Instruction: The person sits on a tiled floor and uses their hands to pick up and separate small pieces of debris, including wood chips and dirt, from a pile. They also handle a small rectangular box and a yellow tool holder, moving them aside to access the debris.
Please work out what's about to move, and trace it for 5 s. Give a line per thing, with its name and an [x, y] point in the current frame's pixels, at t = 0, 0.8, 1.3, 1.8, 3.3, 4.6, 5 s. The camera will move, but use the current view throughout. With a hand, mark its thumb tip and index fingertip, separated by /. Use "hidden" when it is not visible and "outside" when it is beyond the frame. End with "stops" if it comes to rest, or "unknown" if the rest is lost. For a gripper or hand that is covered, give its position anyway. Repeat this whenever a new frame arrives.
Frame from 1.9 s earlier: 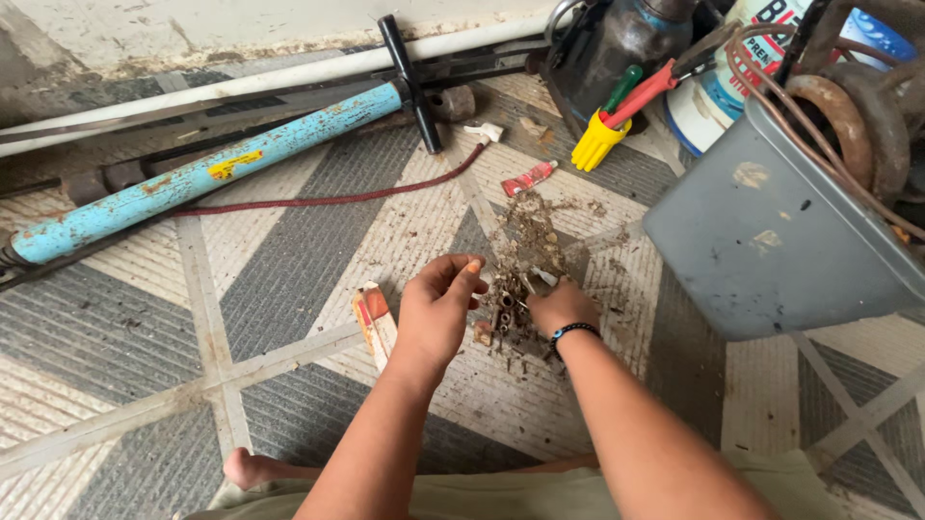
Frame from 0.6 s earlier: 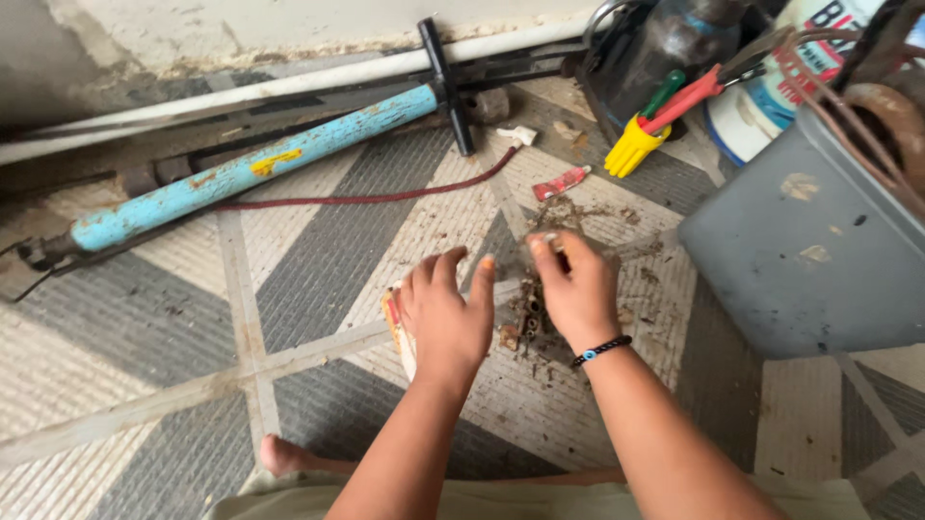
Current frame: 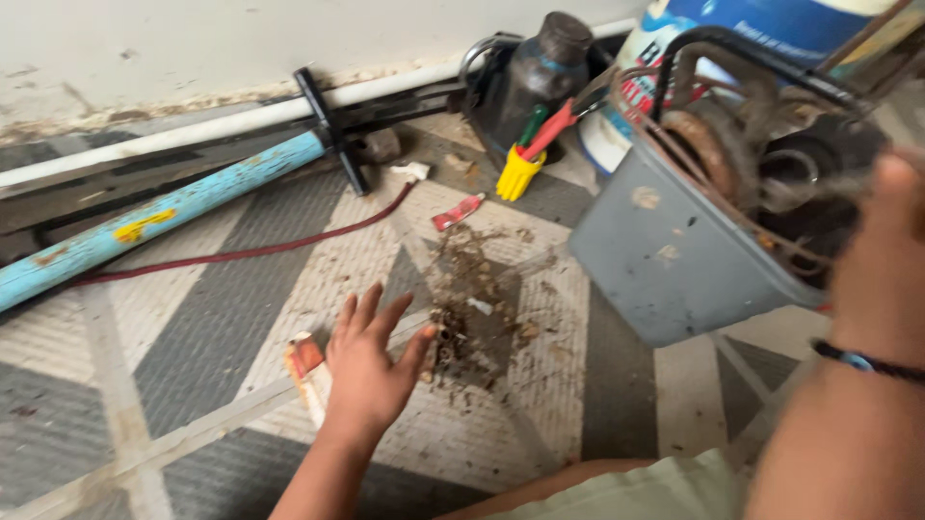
yellow plastic tool holder: [519, 172] [519, 172] [519, 172] [522, 168] [373, 307] [386, 308] [390, 307]
red-handled pliers: [567, 116] [567, 116] [567, 116] [575, 106] [418, 169] [396, 193] [415, 196]
green-handled screwdriver: [533, 126] [533, 126] [533, 126] [541, 119] [338, 248] [338, 254] [348, 256]
small steel wrench: [817, 189] [744, 211] [566, 154] hidden [499, 271] [465, 230] [498, 209]
left hand: [431, 333]/[407, 296] [435, 328]/[421, 300] [438, 334]/[426, 309] [463, 368]/[451, 350] [423, 324]/[385, 256] [427, 337]/[388, 234] [428, 334]/[392, 246]
right hand: [857, 170]/[852, 177] [796, 196]/[787, 204] [537, 157]/[568, 153] [520, 168]/[544, 156] [499, 236]/[478, 214] [444, 249]/[453, 210] [505, 214]/[509, 193]

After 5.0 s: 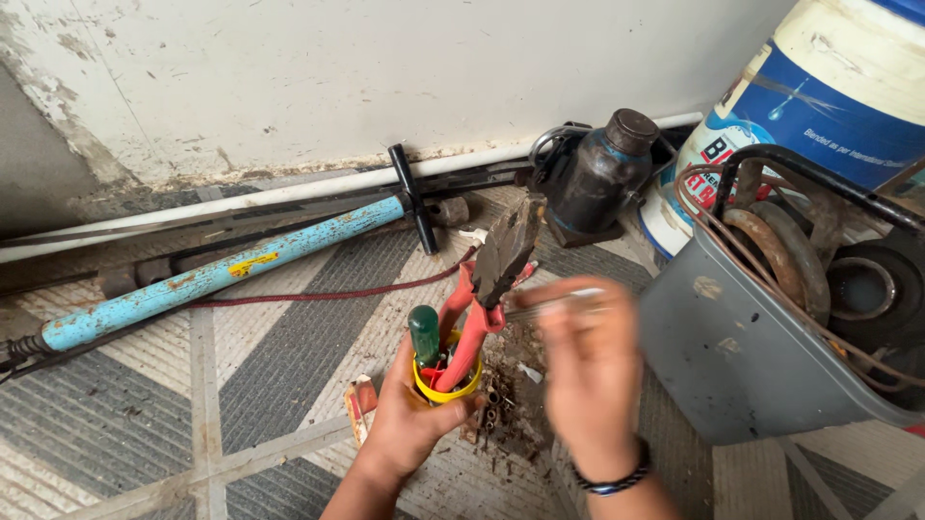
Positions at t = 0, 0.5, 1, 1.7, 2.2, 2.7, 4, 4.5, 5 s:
yellow plastic tool holder: [447, 376] [448, 369] [453, 373] [476, 336] [577, 250] [568, 248] [561, 292] stops
red-handled pliers: [486, 296] [528, 297] [539, 307] [557, 263] [642, 201] [629, 205] [601, 402] stops
green-handled screwdriver: [423, 334] [456, 334] [471, 336] [509, 289] [606, 215] [597, 215] hidden hidden hidden
bent metal rod tool with white end: hidden [504, 324] [523, 328] [546, 273] hidden hidden hidden hidden hidden
small steel wrench: [549, 305] hidden hidden [553, 391] [617, 297] [596, 288] [590, 345] [628, 391] [563, 366]
left hand: [475, 403]/[451, 318] [476, 400]/[459, 334] [479, 400]/[442, 310] [438, 392]/[419, 327] [423, 359]/[444, 326] [420, 349]/[420, 306] [442, 344]/[443, 296] [470, 367]/[470, 314] [498, 384]/[497, 320]
right hand: [555, 310]/[560, 292] [497, 331]/[502, 300] [460, 367]/[477, 318] [488, 314]/[496, 296] [587, 227]/[606, 219] [579, 224]/[597, 221] [576, 322]/[566, 303] [608, 370]/[593, 358] [537, 319]/[535, 311]

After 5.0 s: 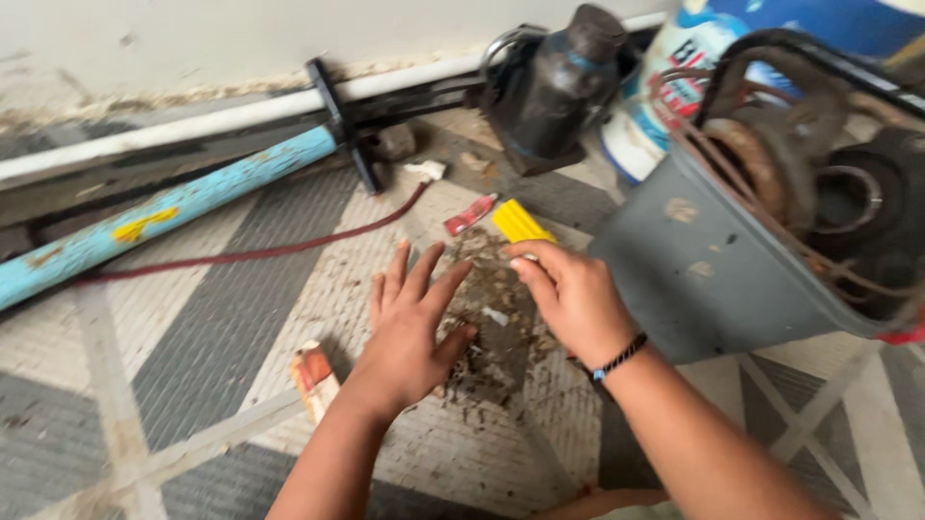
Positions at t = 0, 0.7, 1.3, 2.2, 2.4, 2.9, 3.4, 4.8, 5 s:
red-handled pliers: [578, 339] [578, 339] [578, 339] [599, 329] [618, 305] [802, 228] outside [849, 270] hidden
small steel wrench: [546, 311] [916, 264] hidden hidden hidden hidden hidden hidden hidden
left hand: [471, 335]/[467, 262] [482, 345]/[488, 272] [480, 344]/[484, 275] [476, 335]/[481, 274] [492, 340]/[498, 279] [522, 357]/[487, 262] [535, 362]/[549, 312] [500, 349]/[504, 295] [498, 346]/[501, 293]
right hand: [515, 259]/[511, 249] outside [676, 243]/[684, 244] [565, 286]/[592, 274] [596, 269]/[614, 259] [781, 236]/[820, 201] outside [634, 470]/[637, 456] outside

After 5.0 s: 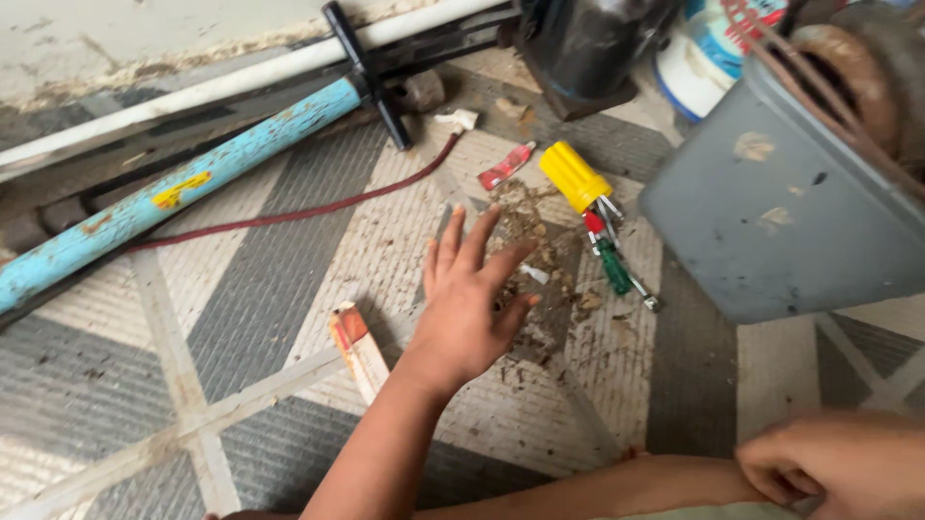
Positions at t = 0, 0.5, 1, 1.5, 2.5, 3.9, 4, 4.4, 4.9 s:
yellow plastic tool holder: [575, 175] [575, 175] [575, 175] [577, 176] [495, 251] [476, 286] [473, 295] [445, 323] [436, 306]
green-handled screwdriver: [611, 266] [611, 266] [611, 266] [618, 272] [660, 261] [617, 320] [617, 315] [632, 273] [475, 290]
bent metal rod tool with white end: [632, 274] [632, 274] [632, 274] [626, 275] [613, 278] [580, 215] [565, 232] [553, 247] [512, 218]
left hand: [529, 302]/[532, 245] [549, 309]/[551, 245] [539, 293]/[539, 234] [516, 276]/[508, 230] [533, 309]/[482, 207] [504, 304]/[474, 254] [510, 314]/[472, 259] [488, 340]/[440, 284] [489, 327]/[443, 273]
right hand: outside/[803, 500] [657, 409]/[664, 390] [622, 220]/[662, 194] [563, 220]/[610, 169] [540, 292]/[514, 231] [632, 209]/[617, 188] [611, 250]/[591, 219] [624, 252]/[632, 204] [511, 273]/[516, 229]

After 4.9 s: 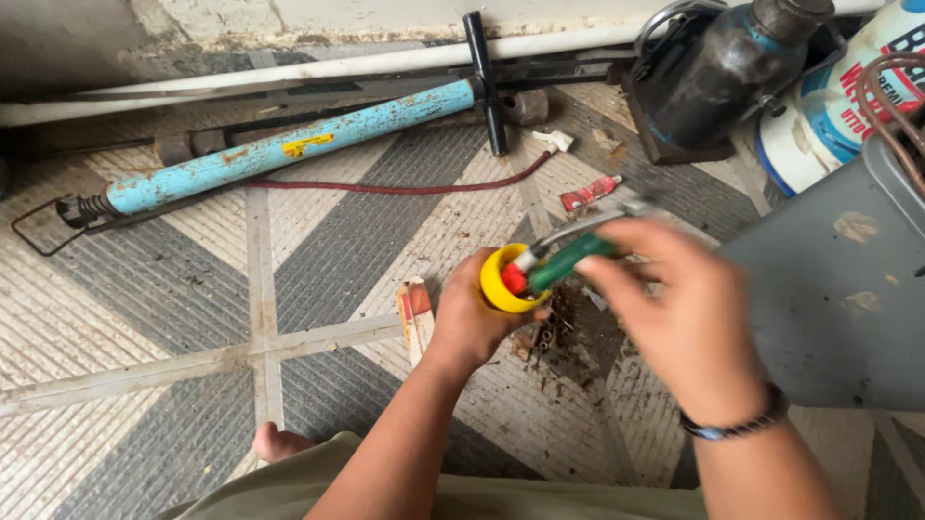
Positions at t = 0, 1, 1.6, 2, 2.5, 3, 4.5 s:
yellow plastic tool holder: [513, 279] [546, 300] [543, 294] [601, 255] [716, 235] [701, 185] [702, 190]
green-handled screwdriver: [569, 260] [592, 282] [589, 263] [685, 221] [774, 217] [749, 162] [750, 158]
bent metal rod tool with white end: [585, 227] [625, 221] [597, 224] [728, 177] [812, 192] [778, 133] [781, 118]
left hand: [545, 317]/[513, 260] [570, 349]/[544, 272] [559, 334]/[542, 273] [560, 334]/[530, 248] [568, 315]/[554, 278] [562, 304]/[551, 279] [509, 284]/[516, 256]
right hand: [587, 265]/[602, 227] [607, 234]/[605, 209] [520, 331]/[548, 255] [599, 271]/[623, 224] [701, 244]/[747, 222] [689, 194]/[732, 171] [649, 375]/[669, 353]

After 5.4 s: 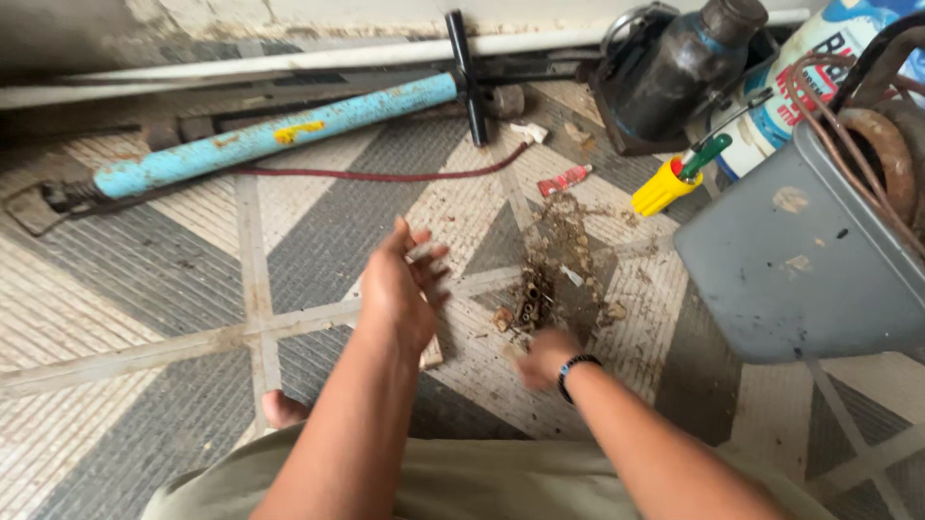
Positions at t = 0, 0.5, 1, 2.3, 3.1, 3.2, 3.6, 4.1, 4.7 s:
small white and orange box: [429, 347] [428, 319] [549, 200] [534, 217] [487, 214] [501, 218] [551, 253] [544, 249] [535, 246]
left hand: [400, 224]/[429, 234] [401, 228]/[423, 235] [386, 231]/[433, 240] [488, 288]/[487, 280] [481, 239]/[499, 259] [491, 253]/[501, 252] [517, 278]/[524, 271] [505, 288]/[498, 244] [506, 289]/[494, 248]
right hand: [527, 380]/[536, 372] [416, 353]/[439, 338] [555, 226]/[549, 238] [529, 236]/[523, 216] [505, 247]/[491, 234] [527, 243]/[514, 226] [632, 232]/[619, 225] [624, 241]/[617, 232] [622, 243]/[604, 225]

